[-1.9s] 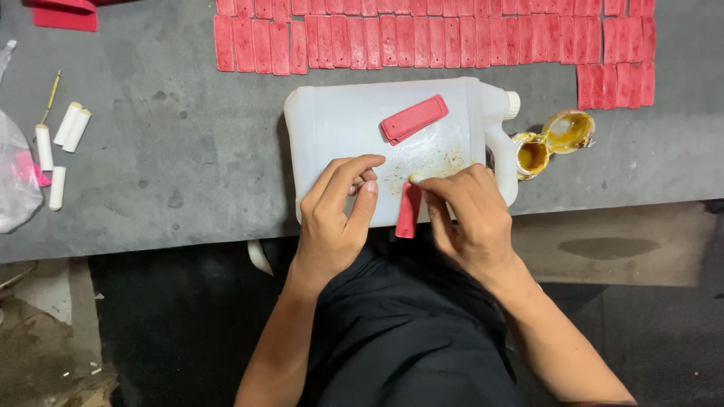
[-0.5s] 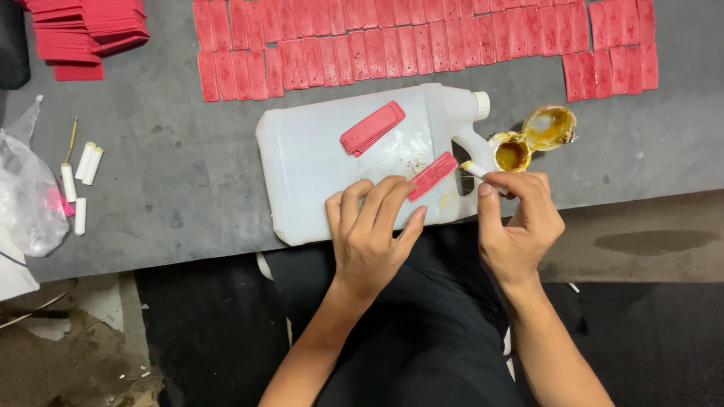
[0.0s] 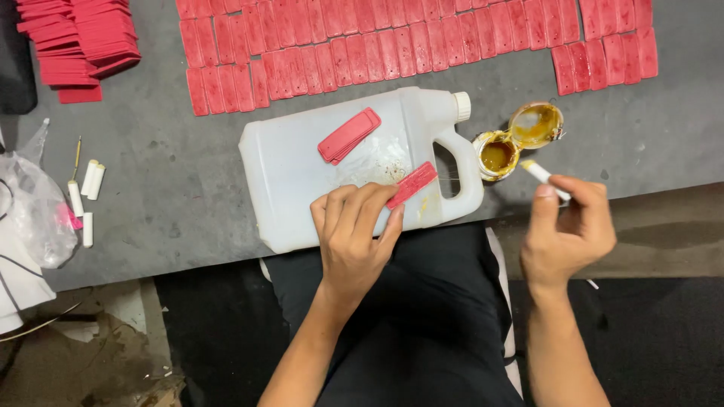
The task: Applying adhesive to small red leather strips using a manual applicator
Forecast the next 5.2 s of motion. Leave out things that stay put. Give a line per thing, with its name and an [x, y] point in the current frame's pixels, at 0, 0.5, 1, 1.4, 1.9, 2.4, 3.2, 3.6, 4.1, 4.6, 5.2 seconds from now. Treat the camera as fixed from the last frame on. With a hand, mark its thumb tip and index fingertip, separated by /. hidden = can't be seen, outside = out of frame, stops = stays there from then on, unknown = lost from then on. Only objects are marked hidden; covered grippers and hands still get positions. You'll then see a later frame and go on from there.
white glue applicator stick: [545, 180] [633, 180] [637, 164] [614, 117] [558, 123] [554, 116] [556, 112] [567, 124] [563, 183] [495, 214] [530, 195]
red leather strip: [411, 185] [561, 98] [544, 82] [547, 84] [539, 87] [543, 83] [551, 76] [553, 75] [548, 70] stops
left hand: [398, 199]/[395, 190] [541, 100]/[555, 75] [534, 62]/[564, 55] [544, 63]/[569, 50] [535, 72]/[552, 53] [537, 69]/[551, 51] [553, 58]/[557, 54] [549, 54]/[554, 54] [492, 32]/[494, 30] [335, 154]/[333, 136] [329, 167]/[330, 149]
right hand: [550, 183]/[555, 181] [636, 185]/[641, 183] [640, 169]/[640, 166] [618, 118]/[616, 114] [547, 125]/[560, 113] [545, 112]/[556, 106] [549, 110]/[561, 104] [559, 120]/[571, 111] [574, 183]/[579, 172] [511, 210]/[514, 201] [554, 193]/[559, 185]

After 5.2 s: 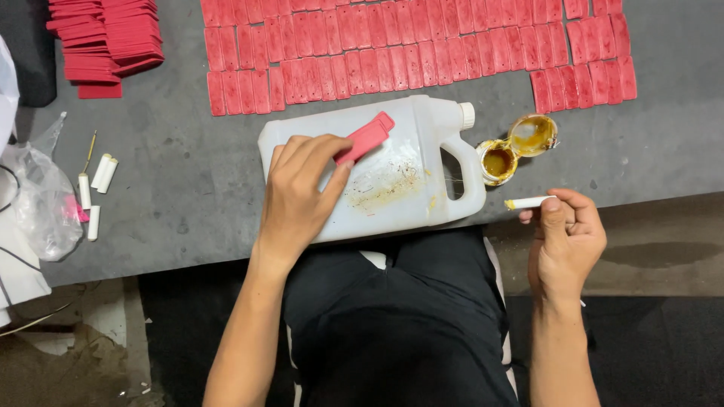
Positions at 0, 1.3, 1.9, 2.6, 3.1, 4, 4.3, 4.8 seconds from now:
white glue applicator stick: [529, 202] [541, 164] [621, 183] [435, 188] [385, 189] [392, 192] [403, 184] [363, 204]
red leather strip: [361, 142] [389, 189] [387, 190] [387, 188] [382, 189] [377, 190] stops
left hand: [353, 165]/[355, 148] [368, 200]/[372, 197] [366, 198]/[366, 192] [368, 200]/[364, 190] [362, 199]/[358, 192] [340, 196]/[349, 190] [335, 194]/[346, 186] [328, 192]/[337, 182]
right hand: [551, 200]/[555, 193] [559, 168]/[557, 158] [640, 183]/[668, 162] [444, 193]/[456, 182] [385, 191]/[388, 176] [388, 192]/[389, 185] [395, 187]/[396, 181] [365, 202]/[365, 197]

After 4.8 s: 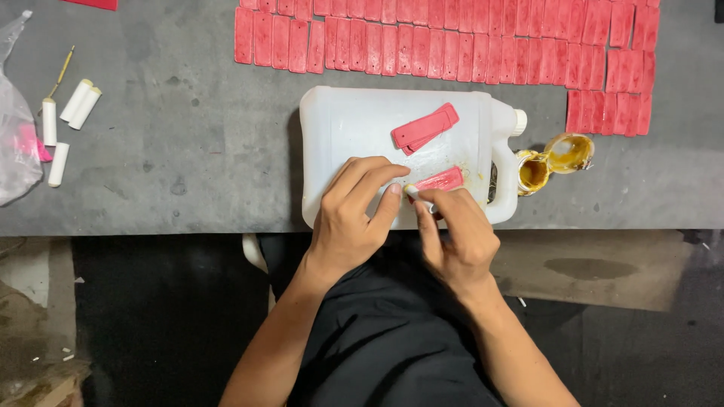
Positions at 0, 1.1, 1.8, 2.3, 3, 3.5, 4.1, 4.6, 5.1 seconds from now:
white glue applicator stick: [420, 198] [467, 175] [467, 172] [471, 189] [436, 209] [459, 186] [442, 188] [427, 195] [426, 208]
right hand: [422, 195]/[423, 190] [468, 173]/[468, 169] [474, 174]/[472, 170] [473, 186]/[470, 181] [438, 208]/[438, 202] [451, 190]/[452, 187] [435, 191]/[434, 184] [424, 197]/[422, 190] [429, 210]/[428, 207]

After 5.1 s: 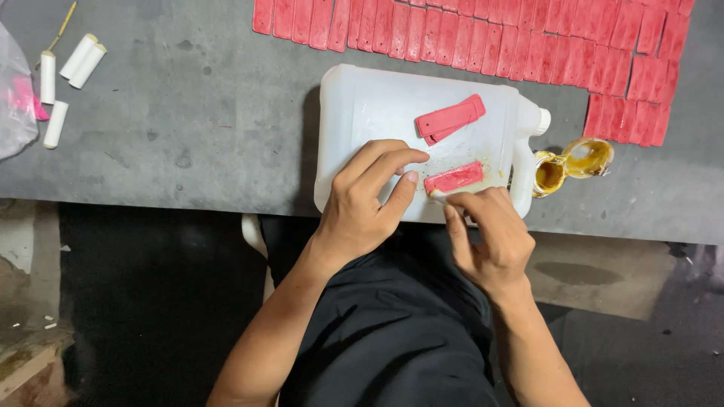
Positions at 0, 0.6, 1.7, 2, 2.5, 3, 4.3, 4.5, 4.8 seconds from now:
white glue applicator stick: [446, 200] [453, 205] [501, 164] [502, 167] [499, 178] [505, 186] [499, 238] [524, 237] [536, 232]
left hand: [413, 168]/[426, 156] [413, 167]/[428, 156] [414, 166]/[429, 155] [414, 167]/[429, 156] [414, 168]/[426, 154] [416, 169]/[429, 156] [446, 203]/[441, 172] [447, 206]/[442, 185] [449, 203]/[446, 187]
right hand: [449, 202]/[448, 200] [458, 204]/[456, 203] [504, 165]/[502, 163] [509, 167]/[504, 167] [506, 176]/[505, 176] [504, 190]/[503, 186] [499, 242]/[499, 236] [525, 239]/[526, 232] [537, 232]/[539, 226]

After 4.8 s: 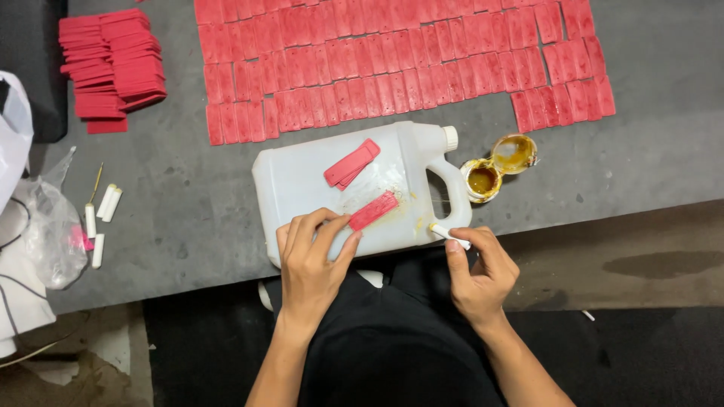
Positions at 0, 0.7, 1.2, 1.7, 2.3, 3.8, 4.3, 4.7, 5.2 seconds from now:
white glue applicator stick: [450, 236] [521, 218] [599, 181] [551, 141] [520, 138] [529, 135] [549, 146] [551, 198] [512, 209]
red leather strip: [373, 210] [419, 190] [495, 102] [492, 118] [504, 122] [510, 111] stops
left hand: [359, 232]/[349, 219] [400, 194]/[400, 188] [496, 78]/[506, 75] [498, 94]/[502, 92] [502, 100]/[505, 98] [493, 125]/[491, 123] [486, 123]/[480, 119] [435, 122]/[440, 109] [338, 178]/[325, 157]
right hand: [450, 237]/[452, 231] [533, 221]/[529, 216] [600, 170]/[626, 175] [544, 146]/[555, 142] [524, 143]/[525, 141] [527, 138]/[531, 137] [554, 151]/[546, 139] [551, 194]/[552, 181] [519, 206]/[523, 195]

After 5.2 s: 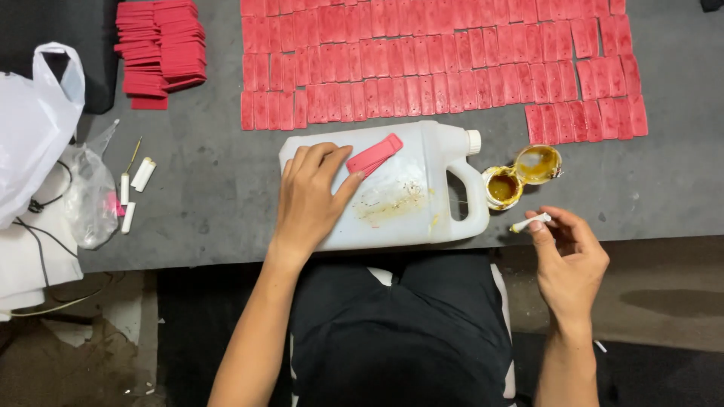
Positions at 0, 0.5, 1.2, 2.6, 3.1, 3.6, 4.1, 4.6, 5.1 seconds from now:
white glue applicator stick: [529, 223] [527, 215] [519, 190] [556, 208] [420, 199] [414, 191] [402, 195] [392, 207] [386, 211]
red leather strip: [371, 155] [395, 199] [383, 177] [414, 197] [407, 197] [396, 197] stops
red leather strip: hidden [378, 183] [379, 196] [343, 199] stops
left hand: [359, 174]/[349, 153] [382, 212]/[378, 191] [376, 195]/[366, 178] [400, 211]/[391, 204] [387, 219]/[388, 210] [364, 211]/[372, 201] [352, 204]/[360, 194] stops
right hand: [536, 220]/[542, 210] [535, 215]/[548, 205] [523, 188]/[531, 183] [573, 207]/[586, 195] [428, 198]/[431, 193] [412, 194]/[412, 189] [402, 195]/[401, 191] [398, 203]/[395, 199] [394, 211]/[394, 207]

